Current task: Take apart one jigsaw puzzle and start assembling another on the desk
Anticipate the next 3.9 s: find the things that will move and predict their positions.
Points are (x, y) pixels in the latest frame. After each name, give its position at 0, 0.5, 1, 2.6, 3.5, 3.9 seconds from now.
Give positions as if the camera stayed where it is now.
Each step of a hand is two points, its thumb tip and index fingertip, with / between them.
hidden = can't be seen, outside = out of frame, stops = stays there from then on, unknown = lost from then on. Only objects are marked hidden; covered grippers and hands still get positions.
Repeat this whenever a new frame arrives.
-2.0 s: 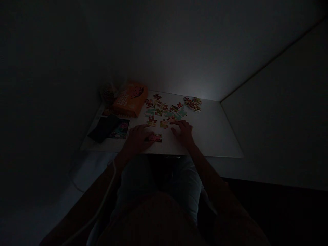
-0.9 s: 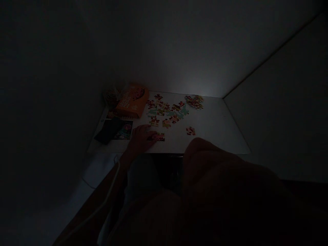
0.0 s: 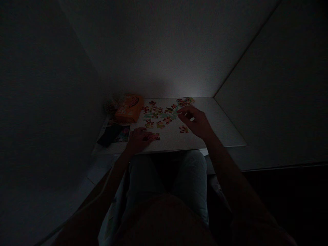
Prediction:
yellow and dark brown edge puzzle piece: (169, 109) (169, 109) (169, 109) (169, 109) (170, 111) (166, 133)
right hand: (178, 117)/(178, 116) (164, 127)/(163, 121) (170, 123)/(167, 118) (178, 117)/(178, 113) (170, 110)/(169, 105) (167, 130)/(170, 131)

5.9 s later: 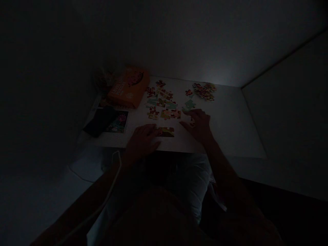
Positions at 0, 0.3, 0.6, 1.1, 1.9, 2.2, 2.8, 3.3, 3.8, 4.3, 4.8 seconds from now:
red and pale yellow puzzle piece: (166, 94) (166, 94) (166, 94) (166, 95) (185, 100) (211, 119) (208, 129) (206, 131) (258, 131) (268, 130) (185, 131)
right hand: (181, 121)/(180, 112) (153, 117)/(153, 111) (174, 103)/(174, 98) (165, 100)/(168, 95) (186, 97)/(184, 94) (212, 117)/(217, 113) (204, 130)/(212, 126) (202, 135)/(208, 125) (238, 140)/(277, 118) (241, 140)/(303, 112) (184, 135)/(185, 128)

